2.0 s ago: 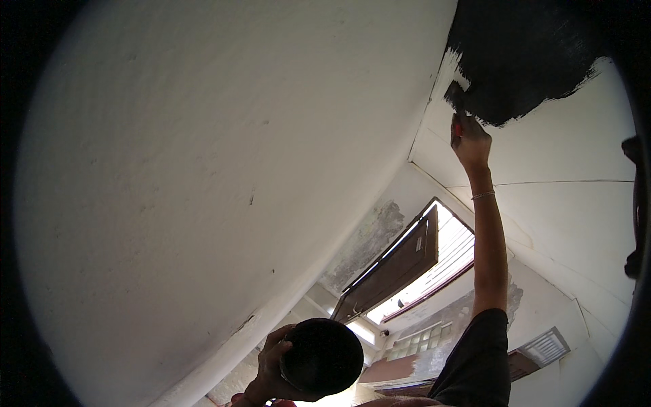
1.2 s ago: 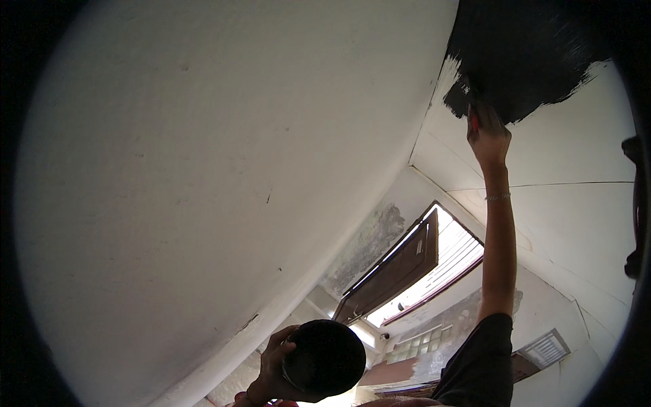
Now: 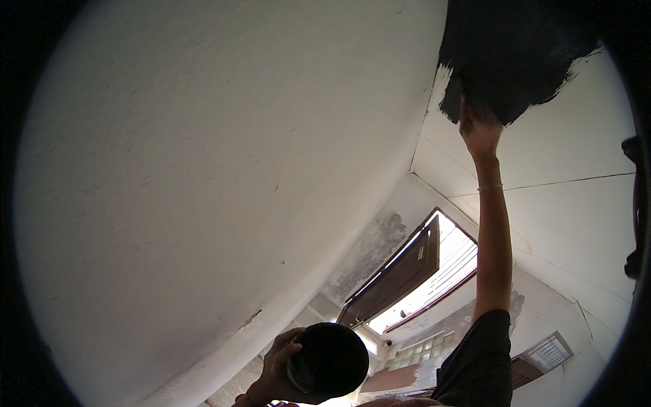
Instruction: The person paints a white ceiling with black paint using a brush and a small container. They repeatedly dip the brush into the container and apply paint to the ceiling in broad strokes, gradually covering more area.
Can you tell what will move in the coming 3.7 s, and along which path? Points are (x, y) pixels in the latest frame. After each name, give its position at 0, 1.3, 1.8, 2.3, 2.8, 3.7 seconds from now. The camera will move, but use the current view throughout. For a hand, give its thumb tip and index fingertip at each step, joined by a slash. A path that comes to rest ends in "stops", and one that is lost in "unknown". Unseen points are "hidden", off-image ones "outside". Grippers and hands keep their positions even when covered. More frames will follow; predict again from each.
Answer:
black paintbrush with red-tipped handle: (464, 100) (454, 103) (488, 95) (447, 121) (450, 122) (548, 91)
left hand: (322, 389)/(298, 337) (303, 367)/(297, 341) (305, 371)/(300, 342) (295, 356)/(289, 332) (301, 357)/(295, 332) (336, 392)/(311, 344)
right hand: (464, 106)/(465, 103) (454, 108)/(456, 108) (480, 97)/(490, 92) (445, 136)/(449, 132) (448, 127)/(450, 124) (549, 120)/(552, 119)

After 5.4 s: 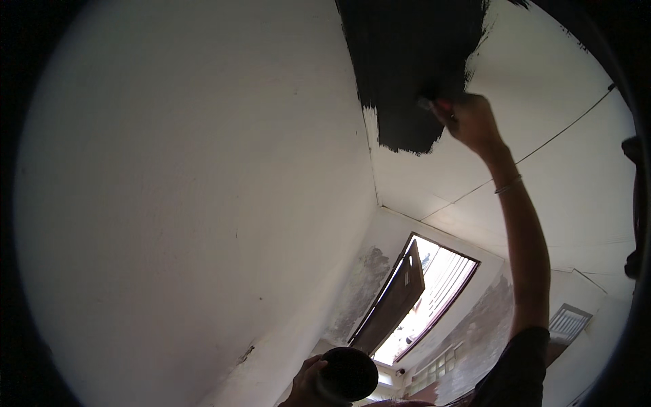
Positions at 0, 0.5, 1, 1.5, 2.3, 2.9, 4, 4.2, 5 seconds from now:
black paintbrush with red-tipped handle: (433, 104) (502, 7) (420, 121) (422, 317) (394, 371) (392, 357) (431, 349) (439, 345) (466, 329)
small round black paint container: (346, 374) (360, 375) (358, 377) (351, 372) (371, 373) (375, 367) (378, 366) (380, 368) (379, 378)
left hand: (346, 404)/(322, 357) (354, 404)/(336, 356) outside/(335, 368) (354, 400)/(330, 359) (369, 398)/(358, 362) (378, 395)/(364, 359) (381, 392)/(366, 356) (382, 394)/(367, 357) (381, 405)/(364, 366)
right hand: (433, 106)/(441, 106) (497, 26)/outside (426, 134)/(425, 122) (443, 317)/(440, 324) (394, 373)/(398, 372) (393, 352)/(397, 351) (455, 342)/(459, 334) (476, 332)/(477, 326) (501, 324)/(512, 312)

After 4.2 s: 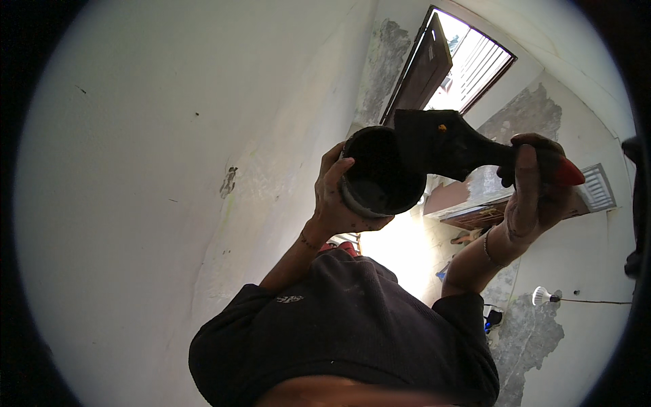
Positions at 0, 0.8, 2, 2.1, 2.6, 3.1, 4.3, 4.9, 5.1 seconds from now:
black paintbrush with red-tipped handle: (468, 150) (511, 136) (533, 124) (532, 120) (532, 116) (528, 115) (504, 125) (440, 168) (431, 180)
small round black paint container: (382, 172) (385, 185) (382, 195) (382, 194) (383, 193) (383, 191) (383, 191) (376, 187) (374, 185)
left hand: (391, 209)/(357, 157) (392, 224)/(357, 170) (388, 231)/(356, 183) (388, 231)/(356, 183) (390, 229)/(357, 181) (391, 227)/(359, 180) (390, 229)/(355, 178) (385, 226)/(349, 173) (383, 222)/(350, 171)
right hand: (529, 150)/(529, 137) (565, 155)/(585, 146) (586, 152)/(610, 137) (583, 154)/(605, 136) (583, 144)/(607, 131) (583, 149)/(601, 133) (562, 134)/(578, 113) (476, 158)/(468, 161) (454, 168)/(449, 173)

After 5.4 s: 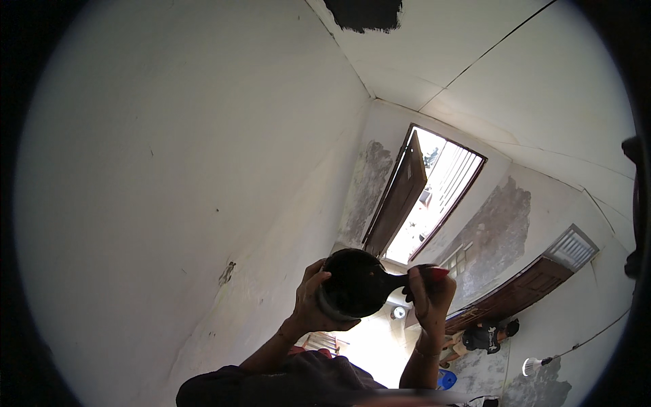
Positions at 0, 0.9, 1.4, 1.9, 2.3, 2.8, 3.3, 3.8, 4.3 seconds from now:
black paintbrush with red-tipped handle: (387, 282) (387, 287) (399, 273) (391, 288) (389, 288) (398, 287) (396, 274) (369, 269) (379, 260)
small round black paint container: (352, 284) (348, 285) (350, 282) (347, 284) (340, 281) (343, 277) (349, 275) (329, 265) (329, 264)
left hand: (358, 317)/(331, 272) (357, 316)/(328, 272) (360, 314)/(330, 270) (355, 316)/(327, 271) (344, 316)/(314, 268) (342, 311)/(318, 260) (352, 312)/(329, 261) (341, 300)/(309, 252) (341, 298)/(309, 250)
right hand: (417, 267)/(411, 274) (420, 273)/(415, 278) (437, 275)/(430, 273) (424, 285)/(424, 281) (401, 288)/(400, 286) (406, 286)/(407, 282) (426, 275)/(420, 280) (403, 270)/(402, 269) (416, 254)/(412, 259)

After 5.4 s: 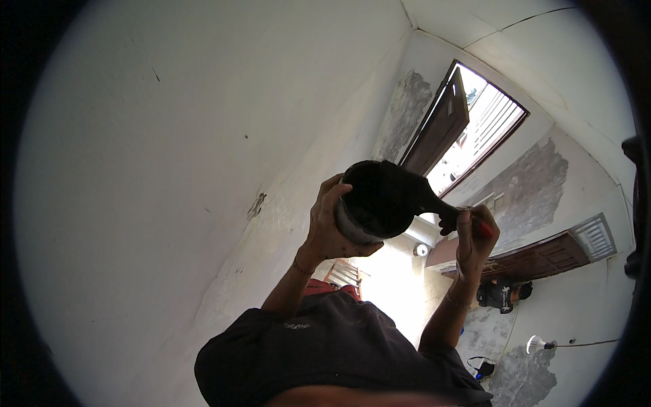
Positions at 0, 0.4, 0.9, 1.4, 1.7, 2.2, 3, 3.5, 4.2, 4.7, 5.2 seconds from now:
black paintbrush with red-tipped handle: (425, 199) (434, 200) (460, 46) outside outside outside outside outside outside outside outside
small round black paint container: (374, 201) (370, 204) (343, 218) (334, 227) (326, 225) (326, 221) (328, 220) (331, 218) (330, 221) (324, 215) (329, 218)
left hand: (380, 242)/(351, 184) (376, 245)/(346, 187) (354, 257)/(313, 208) (347, 275)/(297, 224) (346, 275)/(296, 223) (339, 272)/(289, 218) (338, 264)/(293, 209) (346, 263)/(304, 209) (338, 269)/(295, 219) (342, 262)/(293, 213) (339, 254)/(301, 205)
right hand: (462, 210)/(457, 215) (470, 201)/(464, 205) (483, 77)/(478, 72) outside outside outside outside outside outside outside outside

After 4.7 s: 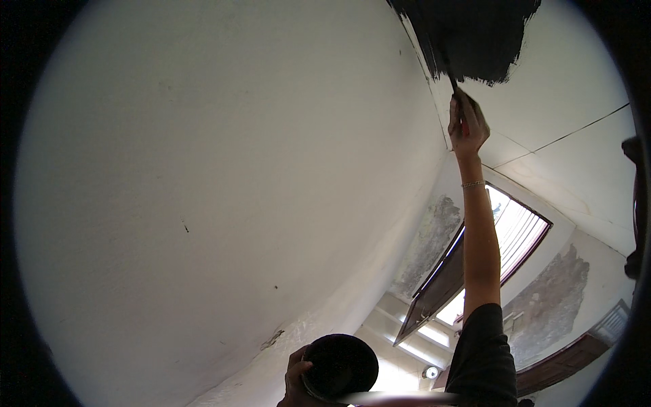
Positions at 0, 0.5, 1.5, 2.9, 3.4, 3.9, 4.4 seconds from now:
black paintbrush with red-tipped handle: (452, 78) (450, 95) (446, 105) (443, 74) (436, 67) stops
left hand: (348, 406)/(310, 362) (346, 396)/(318, 350) unknown
right hand: (452, 99)/(458, 91) (453, 105)/(456, 98) (449, 117)/(452, 113) (446, 84)/(450, 79) (437, 81)/(442, 70) (438, 87)/(440, 76) (436, 86)/(438, 75)

